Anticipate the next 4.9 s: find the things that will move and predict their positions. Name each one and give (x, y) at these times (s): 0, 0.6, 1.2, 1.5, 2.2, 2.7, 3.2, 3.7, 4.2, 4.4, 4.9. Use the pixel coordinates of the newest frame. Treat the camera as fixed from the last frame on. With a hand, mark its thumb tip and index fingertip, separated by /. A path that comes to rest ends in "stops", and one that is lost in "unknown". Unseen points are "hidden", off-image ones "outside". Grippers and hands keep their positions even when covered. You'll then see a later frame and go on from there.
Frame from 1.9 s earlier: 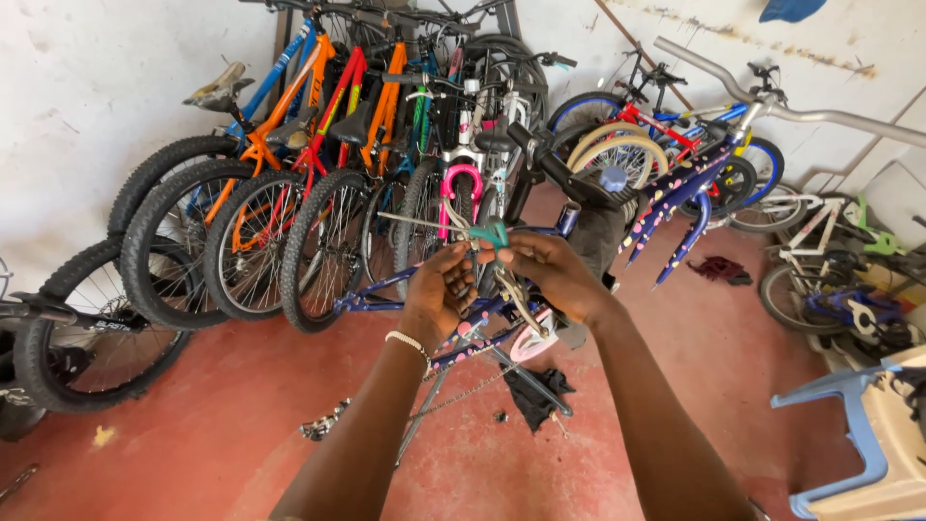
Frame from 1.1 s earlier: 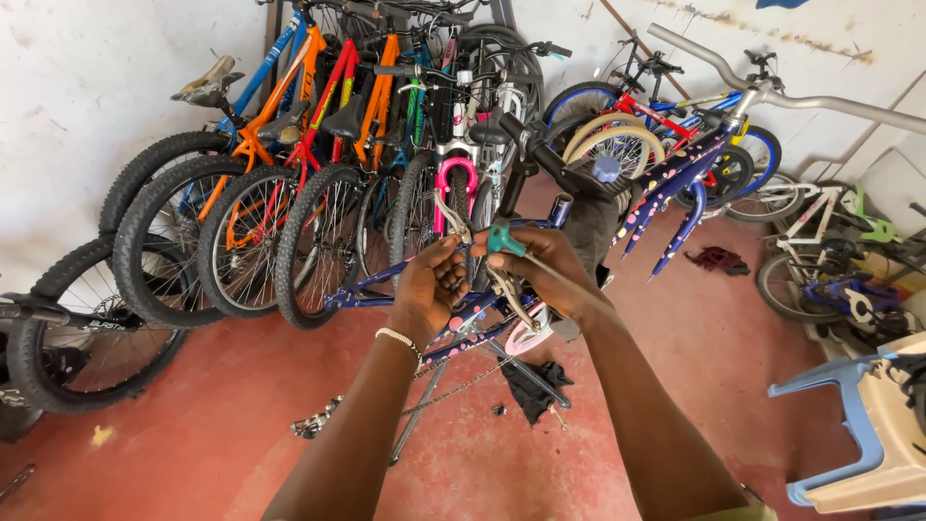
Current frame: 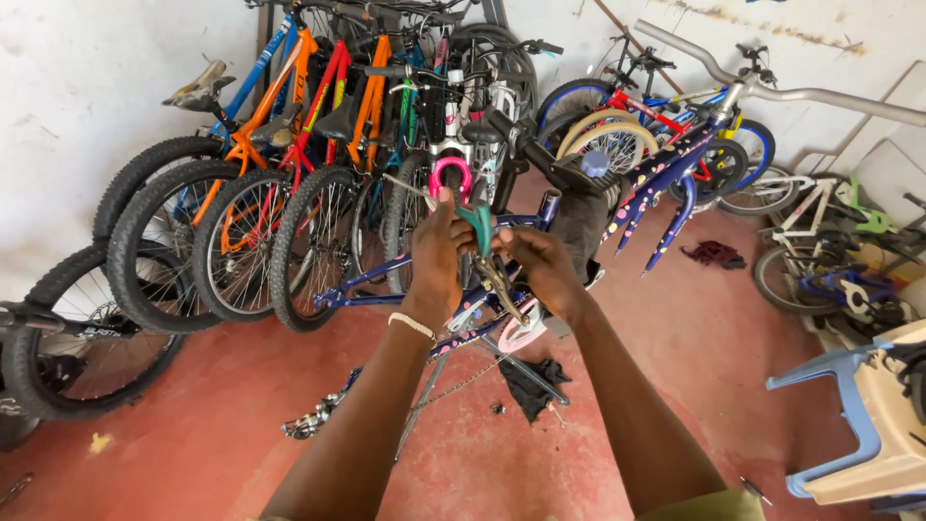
teal-handled T hex wrench: (473, 219) (473, 218) (471, 223) (474, 198) (530, 225) (555, 274) (510, 307) (496, 304) (505, 305) (502, 313) (528, 328)
left hand: (439, 193)/(477, 209) (474, 195)/(479, 217) (459, 196)/(489, 204) (459, 166)/(501, 177) (539, 187)/(528, 224) (500, 268)/(499, 253) (495, 265)/(486, 257) (493, 263)/(476, 258) (483, 261)/(477, 269) (475, 256)/(473, 270) (478, 244)/(478, 259)
right hand: (501, 233)/(491, 249) (503, 232)/(490, 254) (491, 233)/(483, 258) (502, 228)/(487, 249) (504, 229)/(513, 239) (529, 268)/(536, 278) (504, 288)/(503, 285) (504, 278)/(506, 290) (511, 273)/(508, 280) (505, 279)/(507, 287) (533, 288)/(528, 290)

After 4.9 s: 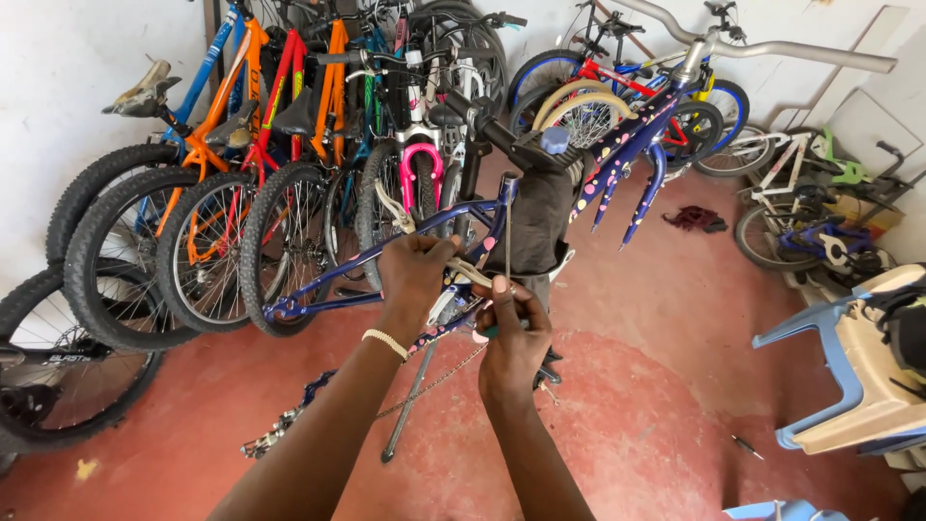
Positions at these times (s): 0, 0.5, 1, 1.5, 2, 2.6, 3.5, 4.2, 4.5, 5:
teal-handled T hex wrench: (501, 321) (507, 250) (509, 250) (513, 241) (517, 311) (515, 302) (505, 290) (500, 290) (502, 294) (489, 305)
left hand: (446, 238)/(448, 253) (449, 229)/(448, 248) (472, 227)/(457, 250) (471, 221)/(459, 222) (467, 230)/(466, 237) (472, 230)/(470, 238) (470, 222)/(481, 230) (474, 229)/(477, 234) (472, 229)/(480, 225) (471, 236)/(478, 239)
right hand: (502, 280)/(498, 282) (500, 226)/(508, 231) (502, 226)/(506, 237) (502, 227)/(505, 241) (563, 280)/(521, 290) (494, 287)/(510, 295) (489, 277)/(501, 280) (481, 280)/(495, 282) (486, 279)/(498, 283) (513, 294)/(487, 309)

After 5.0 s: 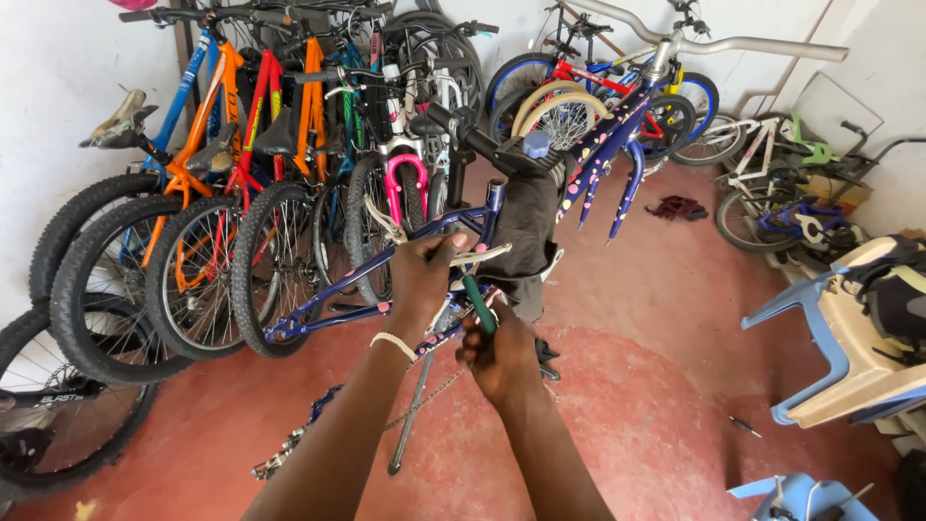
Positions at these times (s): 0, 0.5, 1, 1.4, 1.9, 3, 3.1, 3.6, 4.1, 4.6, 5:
teal-handled T hex wrench: (480, 307) (474, 294) (477, 305) (479, 305) (478, 307) (531, 323) (528, 326) (458, 299) hidden hidden hidden
navy bicycle frame with pink dots: (489, 226) (489, 226) (489, 226) (489, 226) (489, 226) (489, 226) (489, 226) (483, 229) (494, 232) (534, 222) (551, 211)
left hand: (458, 241)/(464, 243) (454, 240)/(456, 236) (452, 239)/(459, 236) (453, 242)/(460, 242) (453, 243)/(457, 243) (399, 239)/(396, 251) (344, 242)/(340, 258) (354, 281)/(348, 314) (378, 291)/(363, 329) (455, 305)/(453, 339) (489, 306)/(502, 329)
right hand: (503, 294)/(479, 311) (486, 296)/(451, 325) (467, 314)/(475, 334) (469, 313)/(485, 307) (471, 317)/(491, 310) (508, 317)/(506, 332) (499, 317)/(509, 325) (418, 284)/(432, 301) (441, 300)/(433, 309) (518, 301)/(517, 307) (553, 296)/(553, 303)

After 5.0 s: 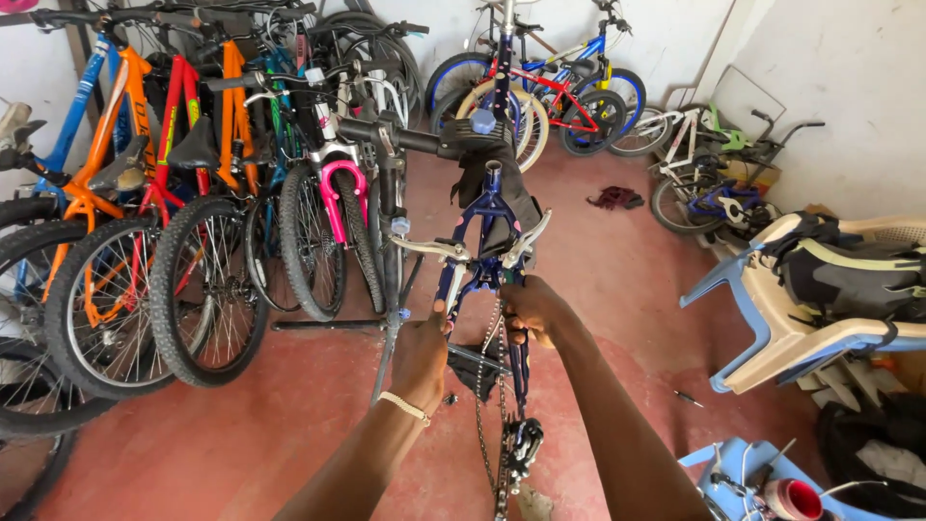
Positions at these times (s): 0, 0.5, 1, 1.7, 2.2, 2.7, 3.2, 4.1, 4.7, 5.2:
teal-handled T hex wrench: hidden hidden hidden (510, 213) (474, 212) (477, 199) (469, 230) (443, 226) (452, 241) (468, 231)
left hand: (436, 306)/(452, 329) (445, 305)/(465, 328) (440, 304)/(461, 325) (470, 252)/(465, 239) (471, 252)/(471, 241) (466, 251)/(470, 240) (461, 247)/(472, 246) (467, 248)/(478, 239) (459, 243)/(463, 222) (458, 251)/(470, 241)
right hand: (501, 291)/(501, 298) (507, 290)/(511, 296) (544, 286)/(526, 305) (509, 226)/(528, 195) (475, 219)/(475, 201) (459, 233)/(478, 202) (470, 231)/(490, 246) (458, 228)/(441, 218) (460, 217)/(479, 234) (461, 229)/(468, 214)

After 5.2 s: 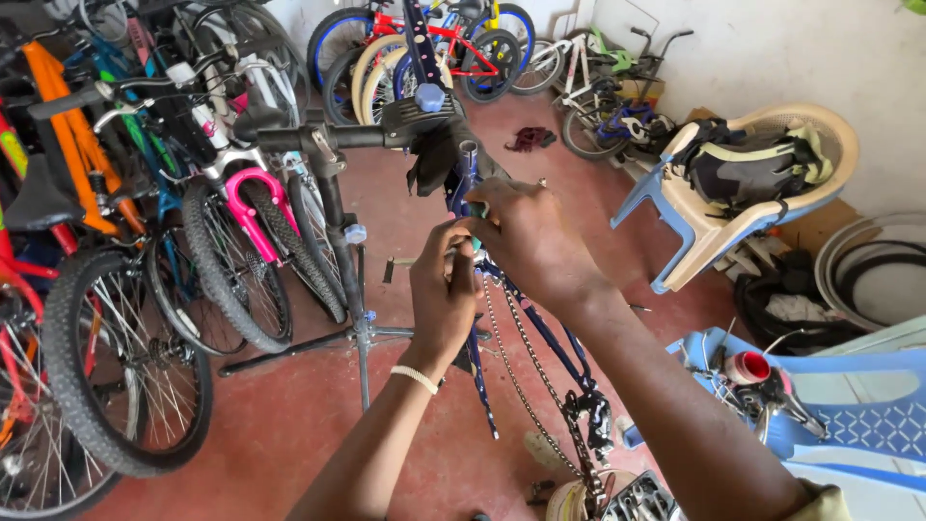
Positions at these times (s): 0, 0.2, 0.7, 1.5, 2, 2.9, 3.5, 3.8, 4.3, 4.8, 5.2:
teal-handled T hex wrench: (476, 220) (464, 237) (464, 210) (470, 228) (478, 222) (448, 201) (473, 222) (435, 213) (465, 194) (465, 228) (471, 221)
left hand: (465, 244)/(472, 230) (476, 250)/(458, 219) (472, 243)/(488, 234) (457, 257)/(472, 227) (468, 247)/(473, 232) (450, 245)/(453, 224) (466, 275)/(448, 236) (457, 272)/(434, 238) (487, 204)/(464, 201) (451, 215)/(456, 192) (466, 201)/(457, 201)
right hand: (469, 220)/(471, 200) (462, 222)/(504, 220) (476, 215)/(464, 190) (456, 232)/(486, 241) (479, 227)/(489, 222) (442, 243)/(436, 214) (453, 247)/(443, 228) (436, 242)/(453, 228) (459, 213)/(477, 228) (466, 237)/(456, 224) (448, 237)/(468, 228)

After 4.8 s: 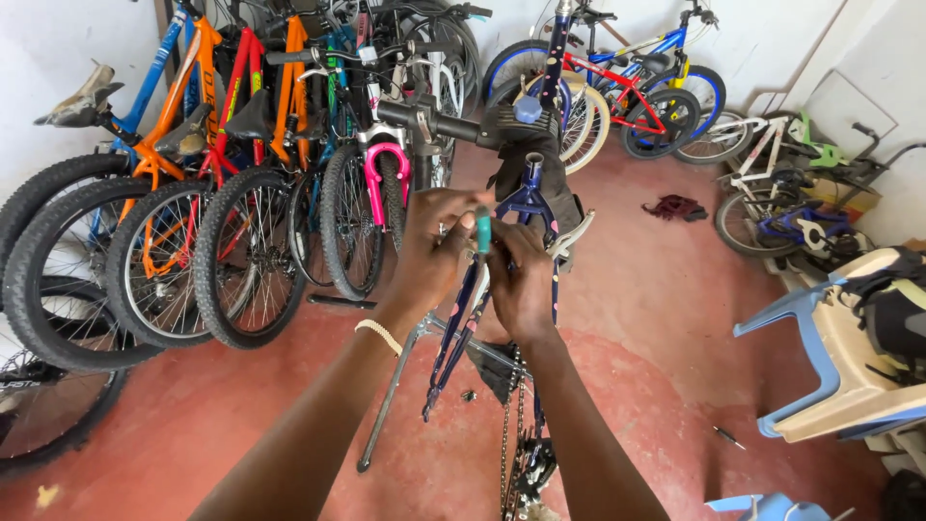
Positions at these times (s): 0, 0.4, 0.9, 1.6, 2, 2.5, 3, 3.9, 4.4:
teal-handled T hex wrench: (482, 232) (481, 224) (481, 224) (481, 218) (495, 214) (483, 238) (480, 218) (495, 226) (478, 224)
left hand: (473, 215)/(486, 198) (483, 205)/(474, 202) (486, 207)/(508, 193) (469, 200)/(491, 185) (481, 208)/(486, 200) (482, 217)/(487, 208) (481, 219)/(490, 187) (487, 207)/(497, 196) (479, 207)/(481, 199)
right hand: (485, 242)/(479, 227) (474, 238)/(493, 236) (484, 237)/(479, 215) (470, 229)/(480, 223) (475, 234)/(481, 243) (486, 243)/(480, 219) (475, 223)/(475, 224) (475, 240)/(479, 232) (478, 239)/(477, 221)

